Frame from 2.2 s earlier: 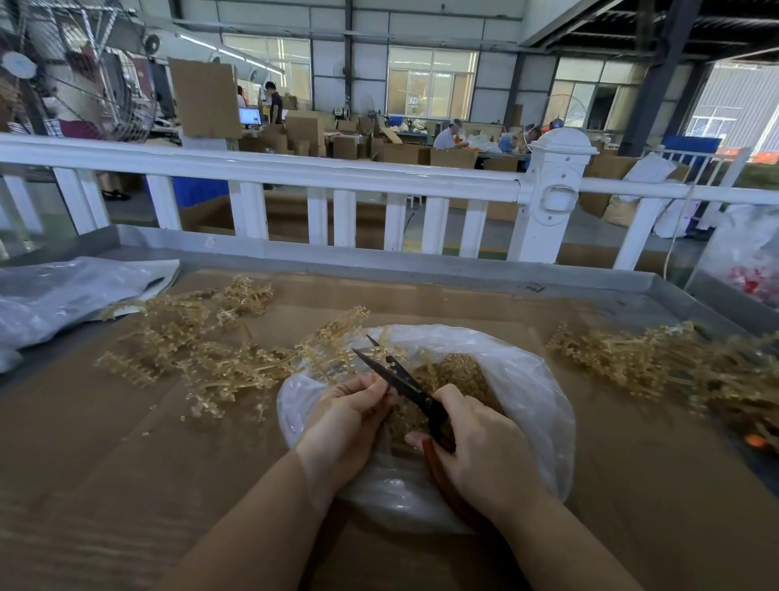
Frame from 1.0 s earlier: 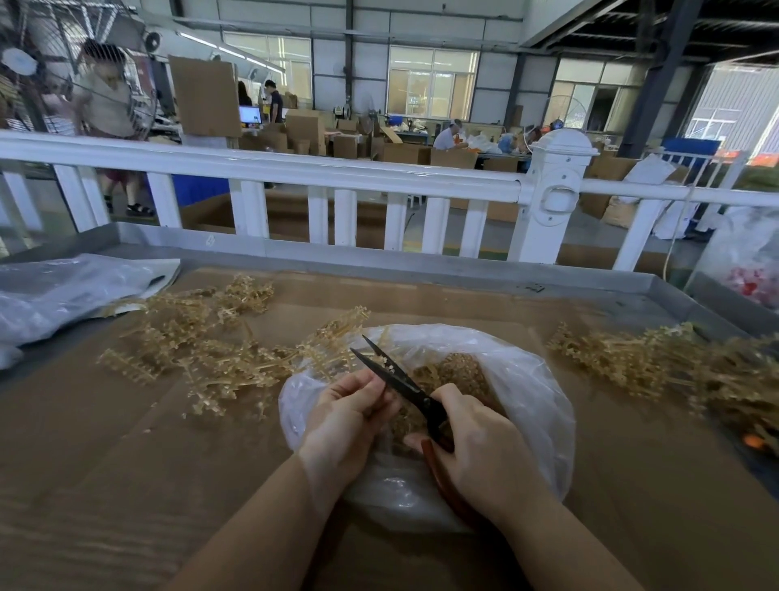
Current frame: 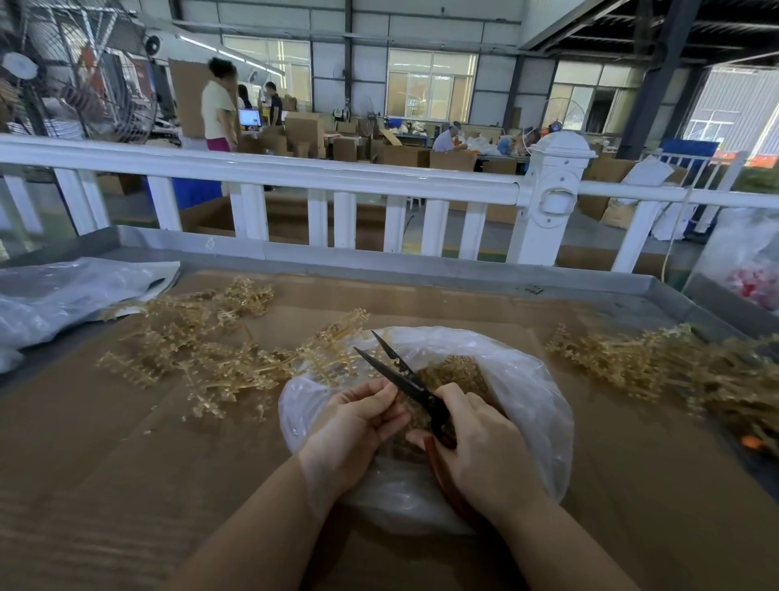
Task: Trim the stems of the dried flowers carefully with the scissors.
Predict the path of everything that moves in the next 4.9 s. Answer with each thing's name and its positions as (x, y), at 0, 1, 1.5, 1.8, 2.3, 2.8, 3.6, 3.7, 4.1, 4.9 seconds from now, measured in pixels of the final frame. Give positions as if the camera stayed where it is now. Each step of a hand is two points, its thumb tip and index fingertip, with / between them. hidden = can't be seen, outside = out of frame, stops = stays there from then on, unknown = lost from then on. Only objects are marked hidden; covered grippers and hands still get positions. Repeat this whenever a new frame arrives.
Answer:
small golden dried flower sprig: (397, 377) (374, 379) (372, 378) (366, 378) (368, 374) (370, 375) (376, 375) (378, 376) (379, 378) (383, 381)
left hand: (400, 395)/(402, 391) (371, 376)/(376, 376) (370, 378)/(371, 376) (354, 370)/(359, 377) (362, 377)/(368, 372) (367, 380)/(375, 369) (376, 387)/(377, 379) (378, 390)/(378, 384) (381, 392)/(378, 385) (384, 394)/(382, 388)

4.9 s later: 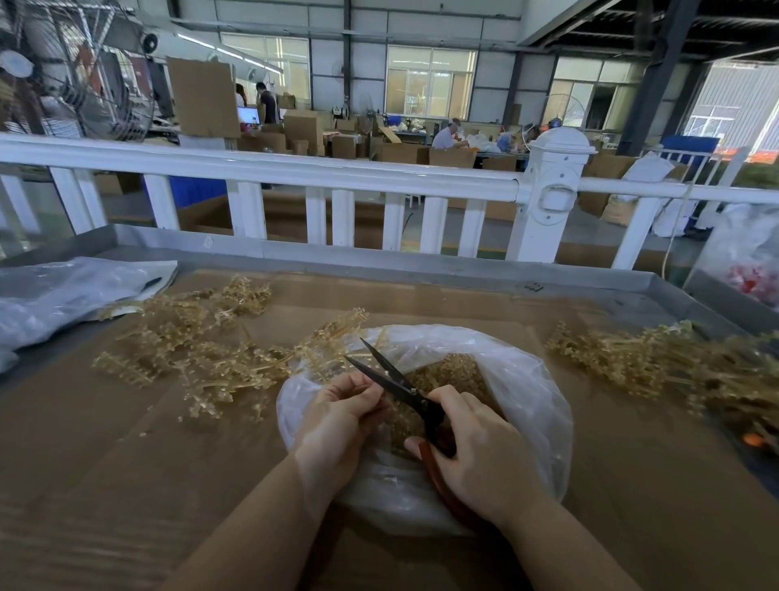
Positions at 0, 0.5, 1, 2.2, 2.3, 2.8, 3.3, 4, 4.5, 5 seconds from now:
small golden dried flower sprig: (381, 380) (381, 381) (374, 384) (368, 367) (370, 367) (385, 372) (389, 373) (360, 348) (349, 357) (347, 356)
left hand: (381, 393)/(380, 387) (386, 397)/(386, 387) (366, 377)/(367, 368) (371, 379)/(368, 369) (376, 382)/(372, 373) (390, 392)/(388, 383) (393, 394)/(389, 382) (361, 356)/(356, 347) (358, 369)/(342, 347) (356, 367)/(340, 351)

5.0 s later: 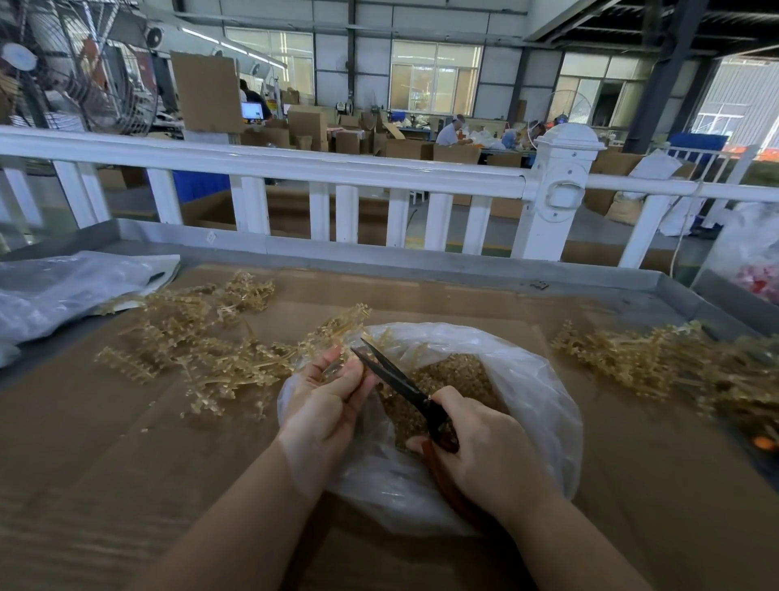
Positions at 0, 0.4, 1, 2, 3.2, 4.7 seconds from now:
black scissors with red-brown handles: (432, 411) (432, 411) (430, 412) (430, 413) (430, 415) (447, 403)
small golden dried flower sprig: (351, 353) (349, 357) (348, 359) (347, 360) (344, 363) (360, 368)
left hand: (360, 365)/(344, 348) (361, 367)/(344, 346) (360, 366)/(341, 347) (358, 369)/(341, 352) (356, 371)/(337, 355) (379, 372)/(366, 355)
right hand: (405, 435)/(423, 404) (403, 433)/(421, 392) (400, 436)/(424, 400) (400, 435)/(424, 406) (404, 438)/(422, 402) (418, 425)/(440, 408)

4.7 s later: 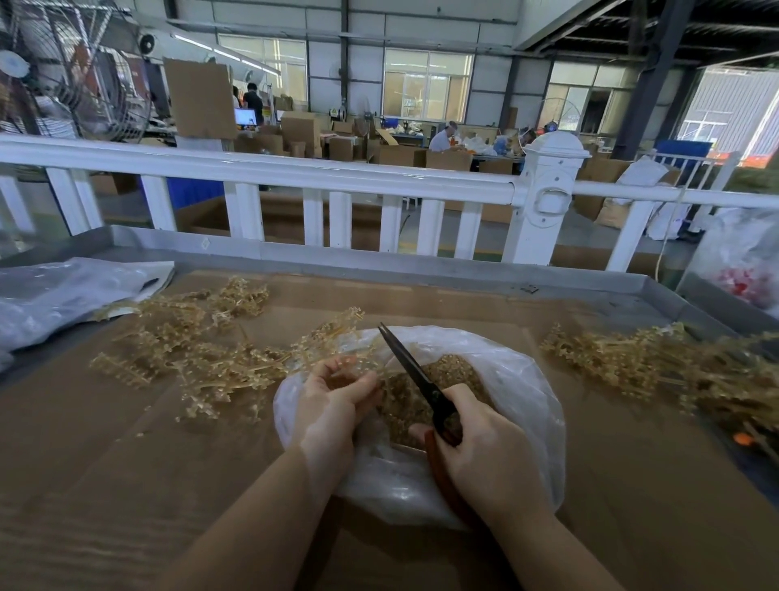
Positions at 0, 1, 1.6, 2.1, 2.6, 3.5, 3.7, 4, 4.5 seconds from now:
black scissors with red-brown handles: (439, 403) (438, 403) (439, 402) (442, 404) (452, 397) stops
branched golden dried flower sprig: (329, 351) (329, 351) (347, 355) (341, 332) (382, 371) (386, 381) (388, 377) (393, 365) (391, 371)
left hand: (373, 374)/(360, 358) (253, 351)/(183, 332) (348, 354)/(351, 338) (332, 334)/(339, 331) (373, 369)/(390, 352) (377, 390)/(395, 379) (387, 373)/(393, 371) (385, 350)/(389, 352) (390, 381)/(393, 360)
right hand: (411, 425)/(432, 409) (414, 427)/(433, 410) (418, 425)/(431, 408) (418, 423)/(432, 406) (424, 412)/(444, 398) (425, 414)/(446, 393) stops

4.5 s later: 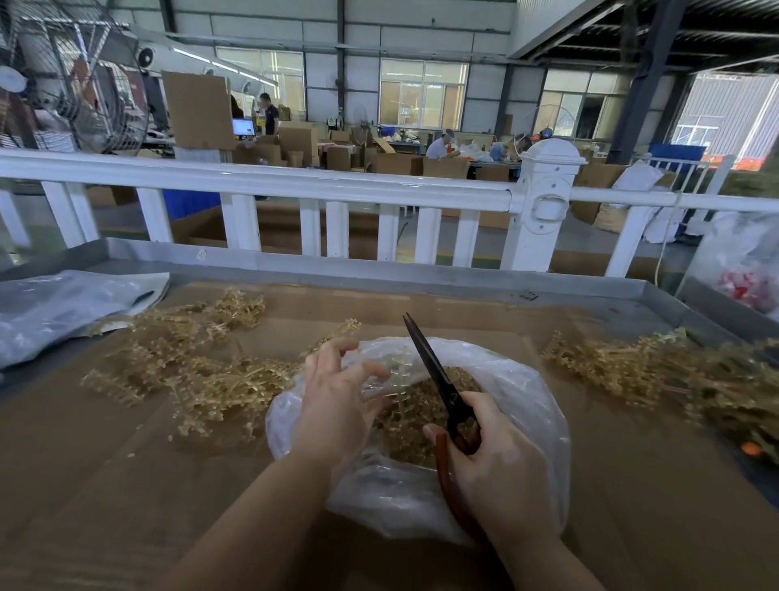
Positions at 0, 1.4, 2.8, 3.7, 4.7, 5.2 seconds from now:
branched golden dried flower sprig: (389, 385) (375, 387) (383, 389) (409, 403) (418, 414) (372, 388)
left hand: (389, 395)/(391, 372) (386, 397)/(361, 372) (387, 392)/(380, 381) (416, 421)/(414, 384) (428, 413)/(425, 409) (377, 376)/(372, 379)
right hand: (426, 430)/(451, 404) (424, 434)/(439, 418) (426, 433)/(441, 410) (429, 432)/(440, 404) (437, 438)/(436, 408) (412, 451)/(431, 411)

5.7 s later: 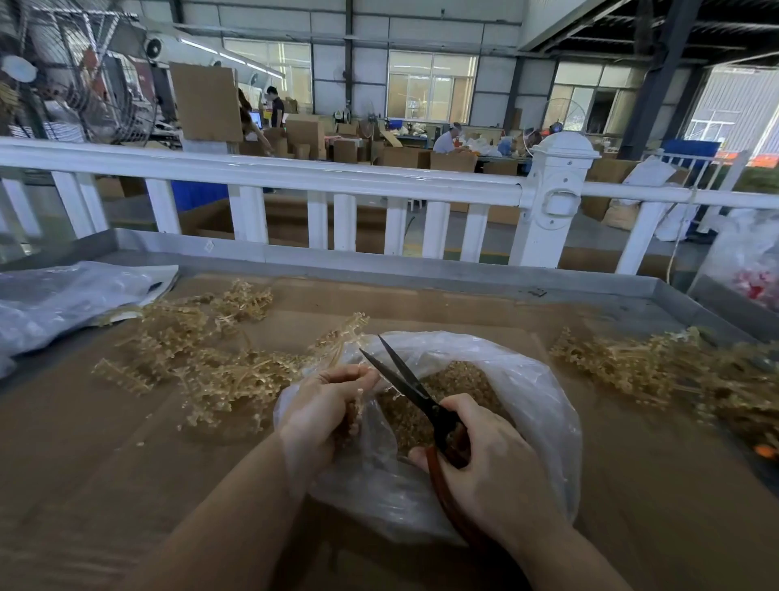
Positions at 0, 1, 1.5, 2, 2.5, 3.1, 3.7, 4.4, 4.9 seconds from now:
branched golden dried flower sprig: (366, 389) (363, 392) (361, 392) (363, 394) (366, 391) (380, 394) (385, 392) stops
left hand: (380, 378)/(375, 376) (374, 380)/(370, 380) (374, 381)/(367, 376) (375, 383)/(369, 380) (380, 382)/(378, 378) (391, 384)/(396, 384) (393, 390)/(397, 386) (394, 399)/(400, 395) (402, 399)/(405, 395)
right hand: (405, 458)/(428, 419) (409, 457)/(430, 427) (407, 455)/(425, 425) (406, 455)/(428, 431) (412, 451)/(431, 426) (409, 447)/(435, 422) (411, 440)/(432, 420) (405, 450)/(428, 423) (408, 437)/(430, 422)

